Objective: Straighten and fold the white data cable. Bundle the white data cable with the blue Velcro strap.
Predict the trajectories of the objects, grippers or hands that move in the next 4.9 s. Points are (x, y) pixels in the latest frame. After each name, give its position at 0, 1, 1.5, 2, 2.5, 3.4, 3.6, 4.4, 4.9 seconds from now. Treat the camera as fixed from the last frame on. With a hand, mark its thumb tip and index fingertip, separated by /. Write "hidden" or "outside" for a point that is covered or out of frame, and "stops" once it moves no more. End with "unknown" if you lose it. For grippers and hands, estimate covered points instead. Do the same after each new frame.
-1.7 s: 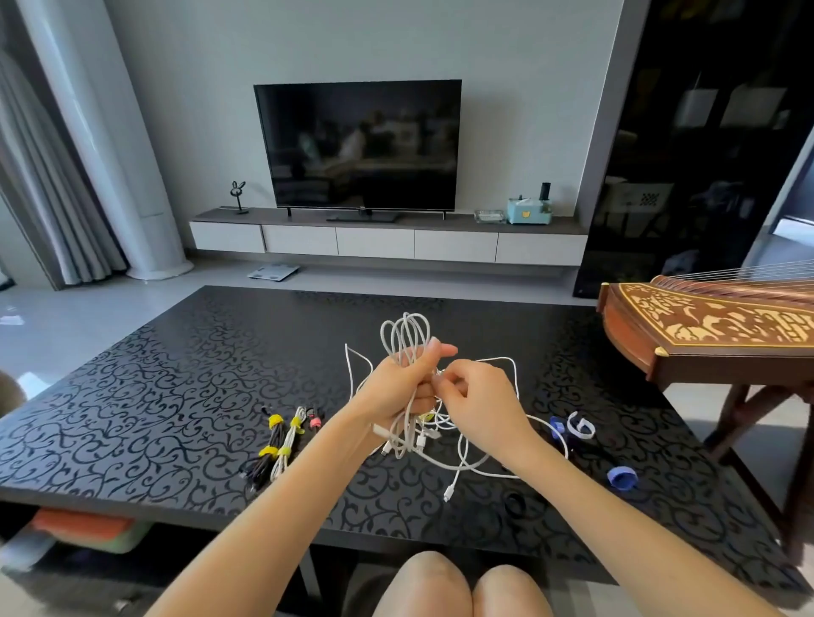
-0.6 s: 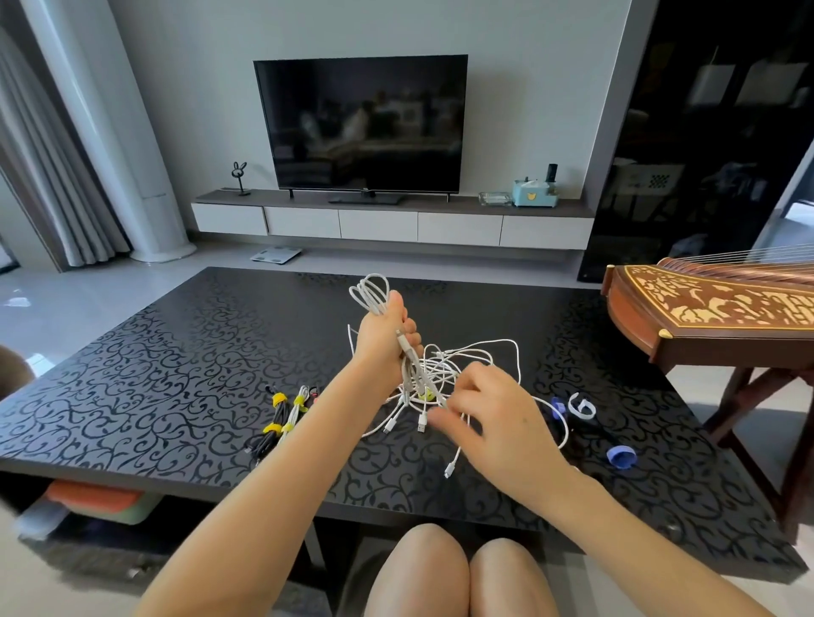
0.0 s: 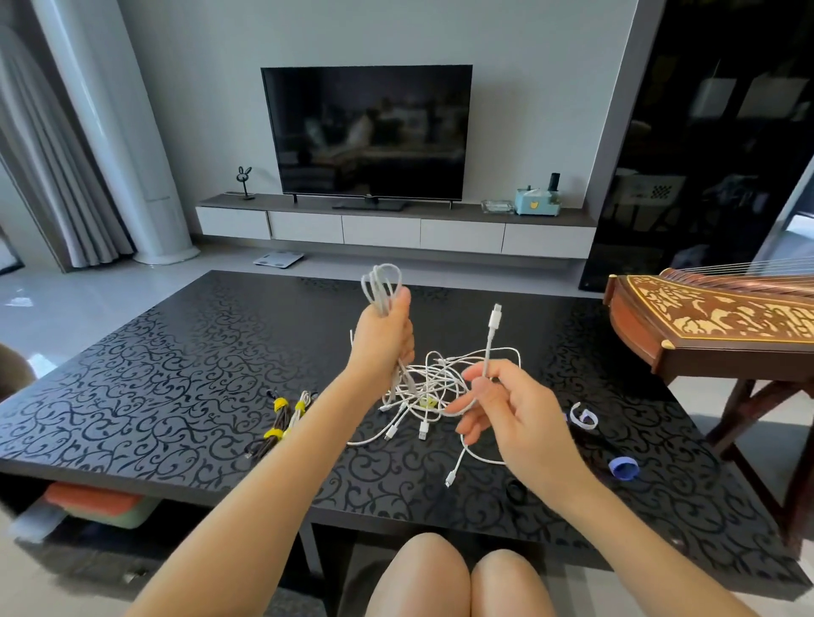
white data cable: (392, 341) (478, 397) (489, 457) (467, 436) (502, 434) (580, 422) (588, 421) (507, 412) (468, 404)
blue Velcro strap: (623, 468) (623, 468) (623, 468) (620, 464) (618, 449) (656, 419) (642, 414) (590, 413) (626, 349)
left hand: (409, 291)/(400, 318) (498, 391)/(498, 412) (519, 460)/(496, 460) (483, 410)/(476, 436) (524, 409)/(520, 431) (611, 426)/(594, 421) (607, 411)/(592, 419) (542, 393)/(537, 398) (499, 390)/(497, 404)
right hand: (474, 376)/(461, 382) (463, 354)/(472, 345) (505, 422)/(500, 435) (632, 451)/(629, 434) (626, 450)/(621, 453) (650, 431)/(649, 428) (636, 428)/(633, 429) (587, 436)/(584, 435) (623, 356)/(606, 374)

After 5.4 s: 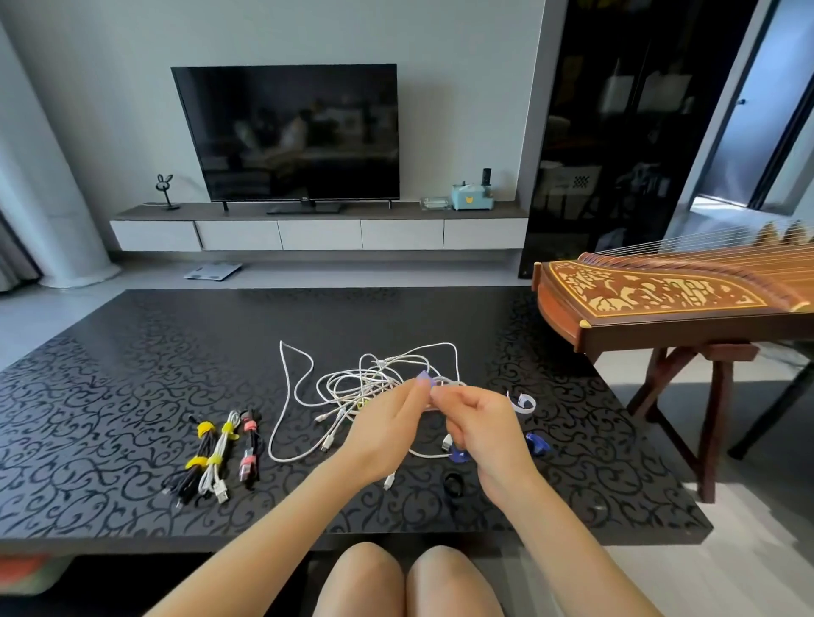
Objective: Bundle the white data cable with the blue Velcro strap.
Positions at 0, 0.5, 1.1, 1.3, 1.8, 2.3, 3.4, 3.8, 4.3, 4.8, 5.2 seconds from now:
white data cable: (401, 420) (417, 399) (461, 472) (465, 483) (463, 475) (468, 486) (469, 457) (476, 447) (456, 454) (453, 440) (446, 470)
blue Velcro strap: (430, 382) (438, 418) (470, 444) (472, 454) (465, 459) (488, 444) (486, 434) (496, 421) (486, 425) (473, 462) (491, 454)
left hand: (429, 372)/(442, 407) (426, 367)/(423, 393) (463, 442)/(446, 470) (470, 445)/(458, 476) (462, 443)/(446, 466) (481, 476)/(449, 497) (468, 432)/(470, 451) (455, 439)/(482, 441) (475, 430)/(461, 434) (452, 429)/(461, 433) (465, 454)/(473, 453)
right hand: (433, 387)/(425, 412) (431, 445)/(453, 413) (495, 419)/(473, 409) (489, 429)/(482, 419) (484, 430)/(481, 434) (484, 405)/(499, 393) (489, 397)/(479, 377) (507, 387)/(497, 375) (505, 435)/(495, 423) (476, 507)/(458, 495) (487, 467)/(471, 452)

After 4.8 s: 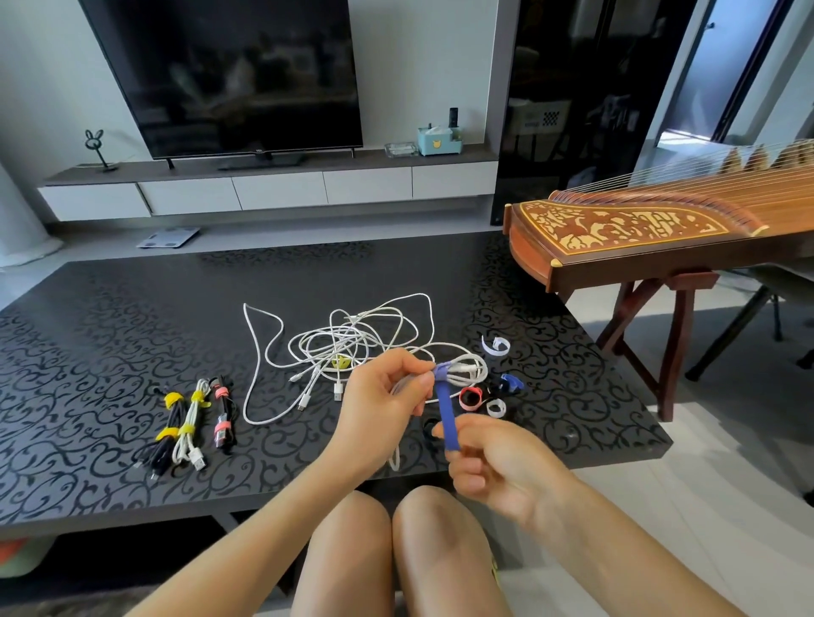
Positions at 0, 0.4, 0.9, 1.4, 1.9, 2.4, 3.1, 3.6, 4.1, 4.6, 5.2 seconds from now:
white data cable: (426, 385) (421, 415) (421, 407) (404, 390) (425, 363) (441, 378) (434, 377) (425, 353) (488, 383) (484, 364) (489, 344)
blue Velcro strap: (445, 405) (463, 395) (448, 375) (434, 354) (448, 348) (458, 371) (449, 403) (417, 381) hidden hidden hidden
blue Velcro strap: (511, 382) (511, 382) (511, 382) (511, 382) (511, 382) (511, 382) (511, 382) (509, 375) (515, 363) (558, 344) (523, 323)
left hand: (425, 375)/(433, 378) (439, 399)/(447, 397) (446, 380)/(431, 391) (433, 356)/(437, 356) (431, 355)/(434, 367) (425, 362)/(454, 369) (422, 348)/(450, 374) (443, 326)/(429, 342) (506, 380)/(490, 383) (487, 363)/(484, 367) (515, 339)/(510, 343)
right hand: (453, 448)/(434, 439) (461, 408)/(444, 396) (509, 365)/(482, 325) (449, 356)/(441, 374) (452, 363)/(436, 379) (450, 360)/(456, 373) (442, 407)/(443, 398) (513, 376)/(502, 371) (526, 362)/(513, 359) (570, 346)/(561, 353) (515, 338)/(516, 341)

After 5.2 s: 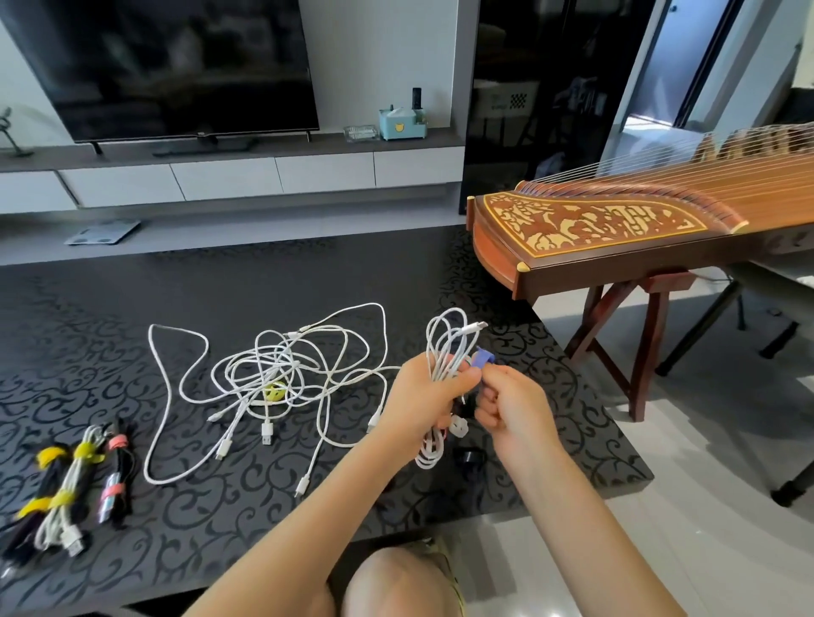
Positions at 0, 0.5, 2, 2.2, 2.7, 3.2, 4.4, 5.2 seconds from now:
white data cable: (441, 382) (309, 431) (303, 506) (318, 517) (295, 474) (322, 436) (372, 491) (373, 504)
blue Velcro strap: (481, 360) (413, 430) (326, 473) (291, 484) (289, 471) (334, 502) (377, 503) (380, 510)
left hand: (473, 374)/(466, 380) (348, 426)/(309, 436) (310, 454)/(339, 548) (333, 465)/(321, 510) (303, 414)/(329, 457) (319, 391)/(319, 450) (372, 431)/(405, 416) (376, 438)/(396, 458)
right hand: (474, 369)/(475, 375) (481, 389)/(471, 398) (363, 473)/(349, 552) (318, 488)/(338, 540) (333, 485)/(306, 498) (368, 538)/(351, 539) (406, 429)/(380, 447) (399, 435)/(382, 442)

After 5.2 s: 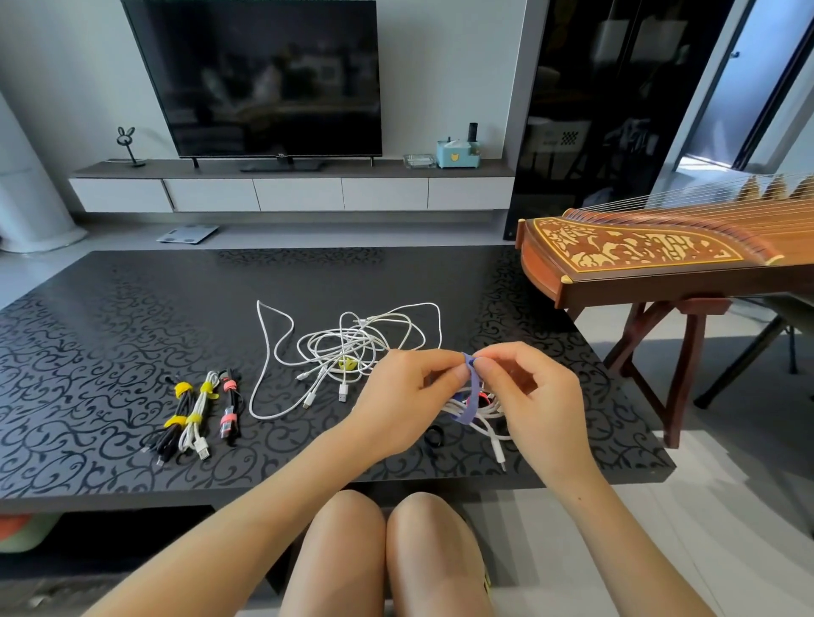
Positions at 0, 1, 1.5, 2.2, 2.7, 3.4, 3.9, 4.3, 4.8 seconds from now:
white data cable: (454, 407) (431, 389) (435, 392) (441, 374) (457, 369) (456, 365) (453, 402) (460, 399) (487, 423)
blue Velcro strap: hidden hidden (417, 419) hidden hidden hidden (428, 429) (436, 424) (425, 438)
blue Velcro strap: (472, 385) (472, 367) (461, 374) (462, 383) (476, 382) (481, 375) (489, 397) (493, 402) (509, 405)
left hand: (459, 362)/(471, 380) (463, 379)/(463, 398) (454, 382)/(467, 396) (439, 374)/(440, 358) (466, 355)/(451, 363) (450, 343)/(447, 355) (462, 377)/(474, 403) (470, 372)/(481, 394) (490, 409)/(484, 430)
right hand: (478, 357)/(468, 359) (510, 392)/(507, 391) (475, 387)/(461, 397) (479, 404)/(455, 372) (492, 405)/(451, 366) (498, 402)/(476, 403) (501, 410)/(482, 414) (507, 431)/(495, 434) (502, 407)/(493, 386)

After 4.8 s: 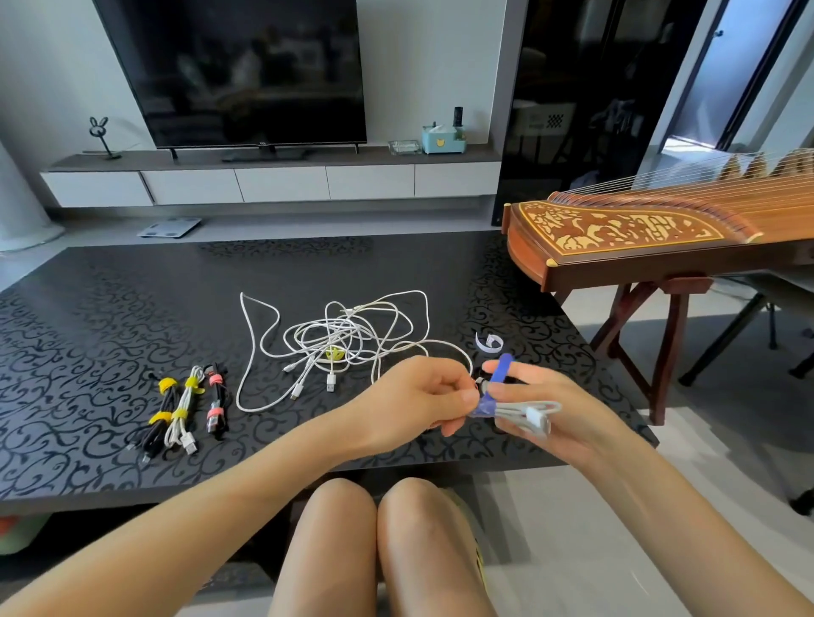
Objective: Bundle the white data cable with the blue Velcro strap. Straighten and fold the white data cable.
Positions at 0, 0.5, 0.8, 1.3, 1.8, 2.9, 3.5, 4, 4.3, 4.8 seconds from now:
white data cable: (471, 407) (424, 416) (424, 420) (430, 377) (448, 416) (408, 429) (361, 387) (191, 389) (183, 397) (183, 397)
blue Velcro strap: (410, 424) (398, 438) (407, 439) hidden hidden (394, 439) (286, 426) (220, 418) (187, 414) (187, 414)
blue Velcro strap: (492, 388) (453, 393) (455, 403) (448, 365) (464, 420) (438, 422) (386, 378) (190, 380) stops
long white data cable: (441, 341) (441, 341) (441, 341) (441, 341) (441, 341) (441, 341) (441, 341) (441, 341) (441, 341) (400, 238)
left hand: (473, 392)/(467, 413) (435, 403)/(439, 416) (444, 402)/(446, 404) (446, 355)/(432, 373) (467, 407)/(451, 425) (432, 413)/(433, 420) (369, 375)/(348, 405) (194, 383)/(178, 404) (293, 378)/(292, 383) (352, 386)/(349, 388)
right hand: (486, 391)/(477, 370) (457, 373)/(449, 388) (461, 393)/(460, 416) (529, 408)/(507, 411) (440, 391)/(438, 415) (456, 414)/(456, 416) (391, 392)/(389, 372) (382, 410)/(375, 400) (392, 388)/(402, 387) (403, 240)/(395, 247)

